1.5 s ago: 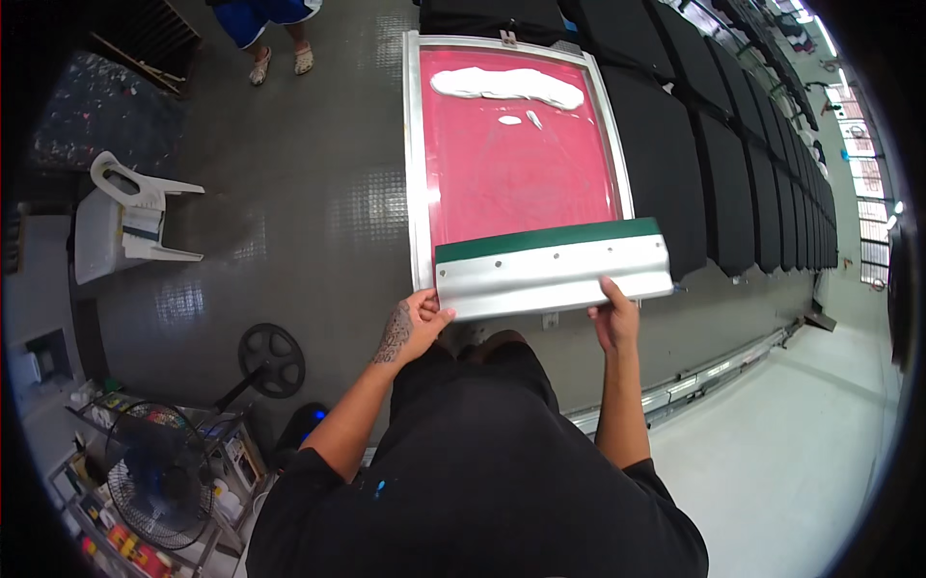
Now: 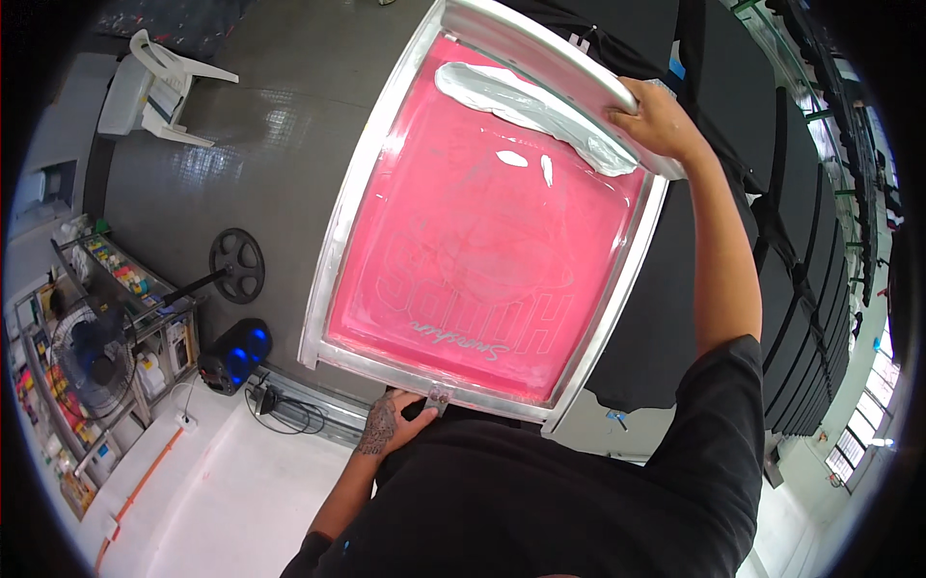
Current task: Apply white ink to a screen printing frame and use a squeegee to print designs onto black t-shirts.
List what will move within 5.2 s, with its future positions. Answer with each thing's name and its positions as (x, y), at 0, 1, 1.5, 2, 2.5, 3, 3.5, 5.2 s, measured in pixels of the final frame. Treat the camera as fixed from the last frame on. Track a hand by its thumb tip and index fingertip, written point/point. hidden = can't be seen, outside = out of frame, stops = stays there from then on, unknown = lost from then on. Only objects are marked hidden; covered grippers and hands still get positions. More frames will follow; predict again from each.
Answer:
aluminum squeegee with green blade: (557, 75) (546, 78) (576, 76) (559, 78) (573, 64) (559, 82) (500, 203) (591, 268)
aluminum screen printing frame with pink mesh: (489, 224) (487, 222) (487, 216) (492, 217) (492, 217) (491, 216) (506, 197) (496, 211)
left hand: (435, 412)/(422, 394) (433, 413)/(432, 408) (419, 406)/(418, 397) (440, 407)/(438, 398) (432, 403)/(432, 391) (431, 400)/(426, 391) (443, 395)/(437, 387) (434, 385)/(437, 380)
right hand: (607, 110)/(608, 94) (602, 118)/(599, 97) (618, 118)/(617, 96) (599, 103)/(599, 86) (617, 93)/(615, 75) (603, 105)/(601, 85) (571, 246)/(566, 223) (572, 292)/(590, 287)

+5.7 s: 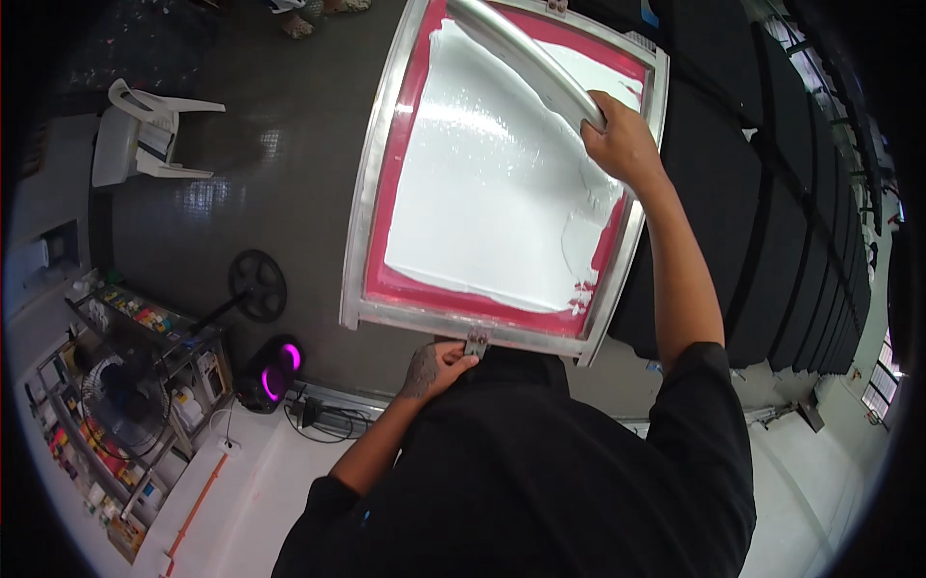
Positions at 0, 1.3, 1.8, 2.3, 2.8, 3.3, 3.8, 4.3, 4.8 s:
aluminum squeegee with green blade: (543, 75) (549, 62) (548, 167) (529, 218) (508, 234) (514, 221) (510, 223) (509, 227) (482, 297)
left hand: (474, 359)/(467, 350) (444, 43)/(441, 18) (411, 119)/(395, 109) (450, 379)/(459, 370) (433, 404)/(440, 398) (448, 407)/(449, 400) (449, 408)/(456, 404) (471, 403)/(478, 403) (427, 397)/(440, 395)
right hand: (591, 123)/(590, 96) (638, 98)/(640, 78) (639, 210)/(637, 182) (599, 300)/(602, 279) (579, 320)/(587, 301) (585, 320)/(594, 299) (577, 311)/(589, 294) (585, 301)/(591, 278) (558, 332)/(551, 307)

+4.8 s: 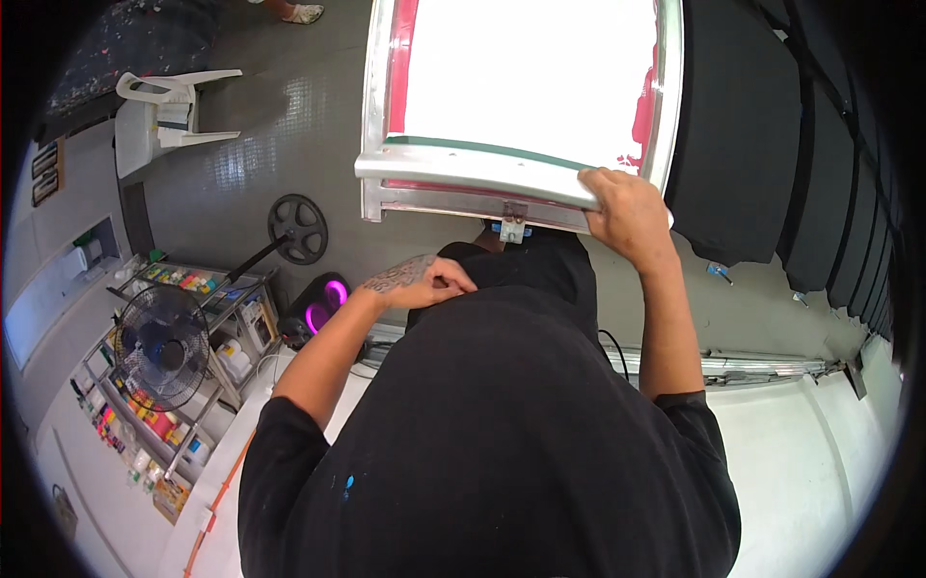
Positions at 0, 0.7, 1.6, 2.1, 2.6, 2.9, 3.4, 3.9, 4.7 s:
aluminum squeegee with green blade: (509, 171) (503, 183) (511, 175) (510, 181) (521, 136) (516, 192) (520, 153) (517, 191) (515, 216)
left hand: (460, 295)/(474, 294) (468, 295)/(475, 289) (502, 304)/(513, 307) (462, 243)/(455, 213) (409, 135)/(389, 124) (402, 193)/(393, 172) (408, 147)/(403, 140) (413, 185)/(407, 176) (411, 213)/(410, 197)
right hand: (600, 207)/(589, 178) (617, 213)/(609, 187) (628, 207)/(632, 193) (632, 218)/(630, 194) (659, 184)/(651, 161) (643, 229)/(637, 207) (650, 196)/(648, 175) (633, 225)/(633, 204) (614, 241)/(621, 233)

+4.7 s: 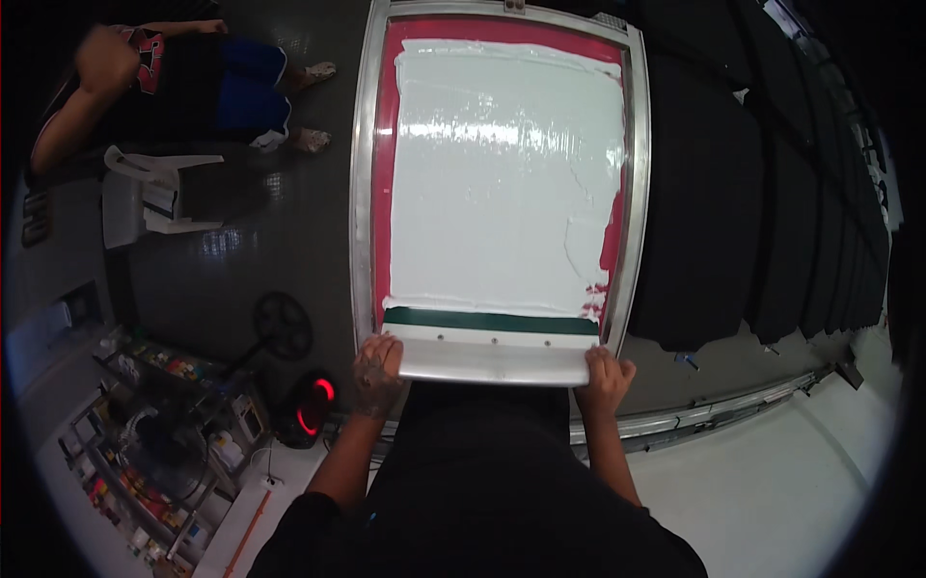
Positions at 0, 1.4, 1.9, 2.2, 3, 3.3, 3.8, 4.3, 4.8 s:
aluminum squeegee with green blade: (495, 348) (493, 357) (520, 109) (512, 112) (500, 288) (518, 107) (528, 20) (497, 38) (498, 35)
left hand: (400, 350)/(399, 336) (395, 364)/(393, 344) (411, 105)/(408, 88) (424, 83)/(400, 60) (390, 293)/(392, 274) (402, 111)/(404, 89) (422, 18)/(413, 5) (519, 278)/(626, 53) (511, 494)/(724, 183)
right hand: (586, 356)/(592, 349) (591, 365)/(592, 355) (621, 138)/(629, 126) (628, 115)/(646, 106) (606, 305)/(607, 291) (620, 138)/(627, 128) (632, 56)/(643, 40) (579, 56)/(586, 42) (566, 55)/(581, 43)

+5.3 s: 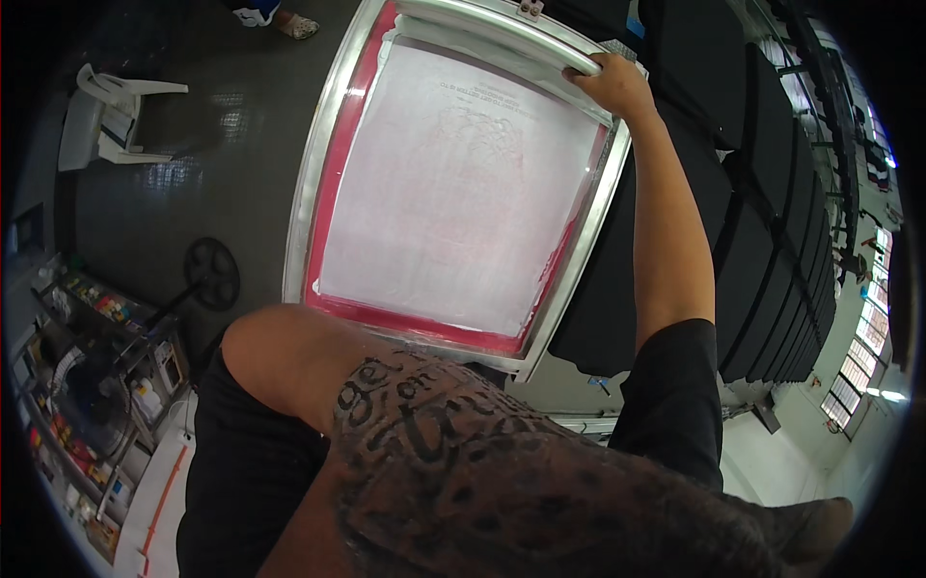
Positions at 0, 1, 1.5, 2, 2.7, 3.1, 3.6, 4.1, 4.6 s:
aluminum squeegee with green blade: (503, 36) (502, 42) (569, 90) (544, 118) (423, 310) (584, 236) (646, 254) (709, 338) (694, 316)
aluminum screen printing frame with pink mesh: (457, 181) (457, 181) (456, 188) (455, 192) (459, 163) (445, 173) (500, 196) (629, 265) (601, 252)
left hand: (415, 560)/(695, 399) outside/(665, 467) (404, 372)/(386, 364) (418, 371)/(401, 373) (424, 357)/(409, 363) (307, 276)/(288, 265) (364, 320)/(355, 320) (524, 335)/(499, 322) (516, 334)/(494, 327)
right hand: (567, 78)/(584, 68) (564, 75)/(583, 66) (565, 62)/(580, 42) (551, 114)/(559, 91) (485, 345)/(479, 320) (589, 251)/(587, 251) (654, 276)/(638, 270) (711, 351)/(698, 338) (693, 336)/(681, 324)

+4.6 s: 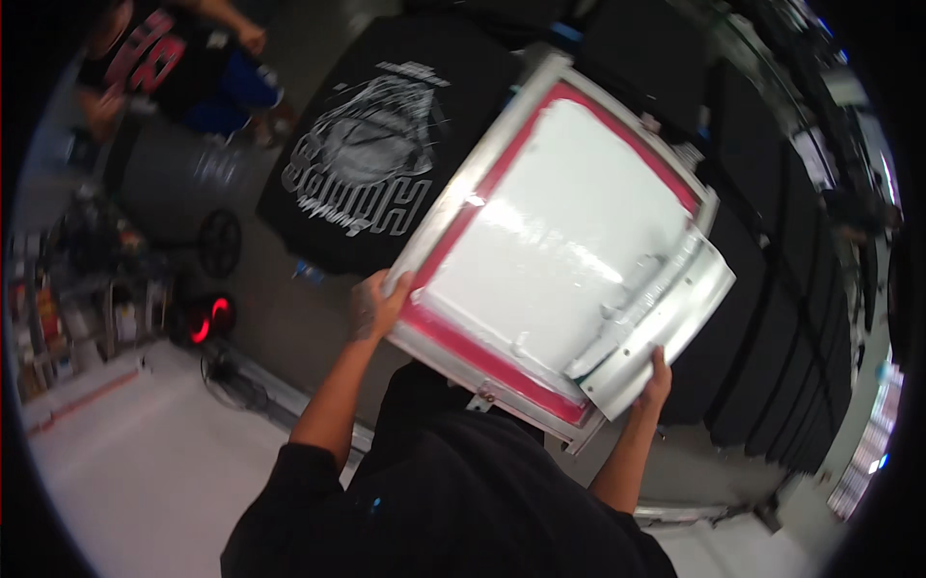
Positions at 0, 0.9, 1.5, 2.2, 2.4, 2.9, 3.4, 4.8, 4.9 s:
aluminum squeegee with green blade: (660, 327) (658, 316) (666, 301) (610, 164) (595, 197) (502, 363) (507, 366) (513, 360) (500, 376)
aluminum screen printing frame with pink mesh: (550, 253) (567, 243) (554, 239) (547, 245) (547, 246) (543, 259) stops
left hand: (411, 274)/(400, 278) (428, 284)/(409, 278) (497, 402)/(496, 392) (474, 408)/(474, 404) (473, 409)/(473, 402) (478, 402)/(465, 386) (424, 335)/(425, 317) (421, 318)/(426, 306) (411, 343)/(418, 330)
right hand: (658, 348)/(647, 341) (659, 336)/(650, 328) (653, 329)/(653, 319) (631, 199)/(637, 182) (622, 239)/(625, 220) (552, 395)/(546, 375) (583, 412)/(588, 397) (599, 397)/(604, 385) (578, 413)/(583, 403)

